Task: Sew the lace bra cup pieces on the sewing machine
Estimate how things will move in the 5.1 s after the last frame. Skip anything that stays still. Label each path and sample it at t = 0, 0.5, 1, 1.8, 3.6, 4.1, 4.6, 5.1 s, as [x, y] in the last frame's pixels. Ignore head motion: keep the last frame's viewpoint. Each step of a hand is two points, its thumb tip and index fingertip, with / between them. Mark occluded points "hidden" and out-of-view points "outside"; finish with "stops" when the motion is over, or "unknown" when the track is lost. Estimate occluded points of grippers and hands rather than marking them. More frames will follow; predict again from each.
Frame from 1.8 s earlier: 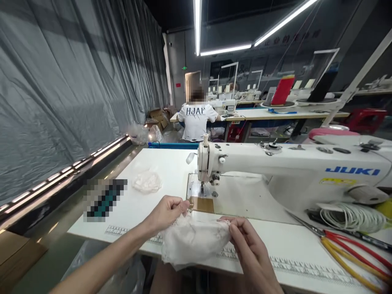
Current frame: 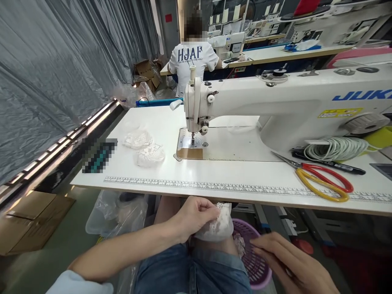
white lace bra cup: [217, 224] [212, 237] [208, 238] [212, 237] [209, 186] [202, 164] [197, 147] [196, 145]
left hand: [223, 212]/[217, 220] [215, 224]/[210, 232] [211, 230]/[209, 238] [202, 238]/[203, 250] [195, 172]/[191, 170] [190, 155]/[191, 159] [187, 144]/[190, 146] [188, 140]/[191, 141]

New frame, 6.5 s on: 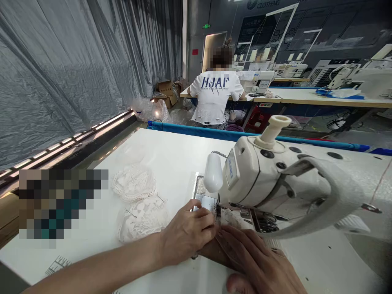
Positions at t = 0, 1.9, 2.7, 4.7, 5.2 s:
white lace bra cup: [232, 222] outside hidden hidden hidden
white lace bra cup: [143, 220] [143, 220] [143, 220] [165, 257] [168, 275]
left hand: [216, 228]/[222, 229] [202, 282]/[200, 257] unknown

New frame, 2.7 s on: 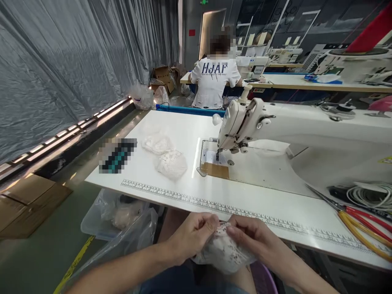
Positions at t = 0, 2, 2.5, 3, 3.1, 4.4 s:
white lace bra cup: [223, 248] hidden hidden [231, 293] [215, 293] [224, 274]
white lace bra cup: [171, 164] [188, 182] [191, 189] [212, 253] [214, 262] [222, 271]
left hand: [224, 221]/[217, 238] [180, 170]/[184, 175] [196, 177]/[192, 174] [225, 259]/[216, 251] [224, 268]/[222, 264] [226, 277]/[223, 267]

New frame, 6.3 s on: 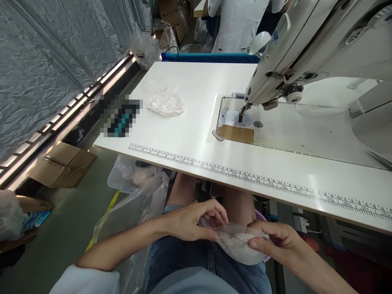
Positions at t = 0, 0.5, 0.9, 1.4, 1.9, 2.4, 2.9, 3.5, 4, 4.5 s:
white lace bra cup: [240, 244] [244, 253] [248, 248] [243, 245] [241, 247] [238, 249] [233, 249] [230, 248] [232, 249] [237, 256]
white lace bra cup: [238, 243] [241, 251] [246, 247] [241, 245] [240, 246] [236, 247] [232, 246] [230, 245] [231, 246] [235, 253]
left hand: [226, 244]/[228, 224] [229, 271]/[227, 242] [236, 253]/[229, 242] [228, 240]/[234, 219] [240, 262]/[232, 246] [239, 265]/[230, 247] [231, 259]/[223, 245] [229, 249]/[220, 243] [230, 250]/[219, 244] [233, 255]/[221, 249]
right hand: [246, 239]/[247, 249] [253, 248]/[257, 259] [255, 243]/[256, 254] [254, 242]/[252, 249] [244, 244]/[247, 254] [238, 242]/[236, 252] [234, 247]/[233, 250] [233, 246]/[233, 252] [234, 243]/[234, 252] [233, 245]/[237, 257]

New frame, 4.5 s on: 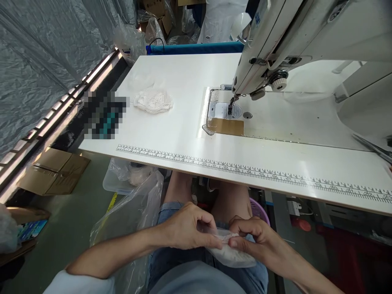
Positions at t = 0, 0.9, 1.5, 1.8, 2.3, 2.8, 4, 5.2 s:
white lace bra cup: [230, 249] [222, 243] [223, 239] [221, 240] [225, 240] [223, 241] [222, 244] [218, 242]
white lace bra cup: [228, 247] [221, 242] [222, 240] [219, 240] [223, 239] [222, 240] [220, 242] [216, 240]
left hand: [226, 249]/[215, 243] [216, 241]/[219, 239] [207, 234]/[212, 238] [206, 230]/[213, 236] [210, 242]/[213, 240] [213, 244]/[215, 241] [217, 249]/[216, 241] [218, 254]/[216, 235]
right hand: [226, 239]/[232, 250] [224, 240]/[224, 244] [232, 235]/[232, 240] [231, 232]/[232, 240] [232, 233]/[233, 240] [227, 236]/[227, 242] [216, 239]/[221, 247] [215, 238]/[218, 246]

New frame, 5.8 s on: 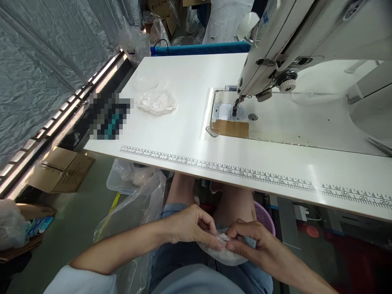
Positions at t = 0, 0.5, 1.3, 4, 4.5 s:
white lace bra cup: [224, 249] [260, 265] [342, 292] [318, 279] [305, 274]
white lace bra cup: [223, 247] [258, 262] [339, 289] [316, 276] [303, 271]
left hand: [227, 253]/[217, 243] [277, 268]/[256, 257] outside/[301, 268] [342, 290]/[315, 270] [322, 284]/[301, 268]
right hand: [225, 244]/[228, 252] [262, 257]/[266, 267] outside unknown

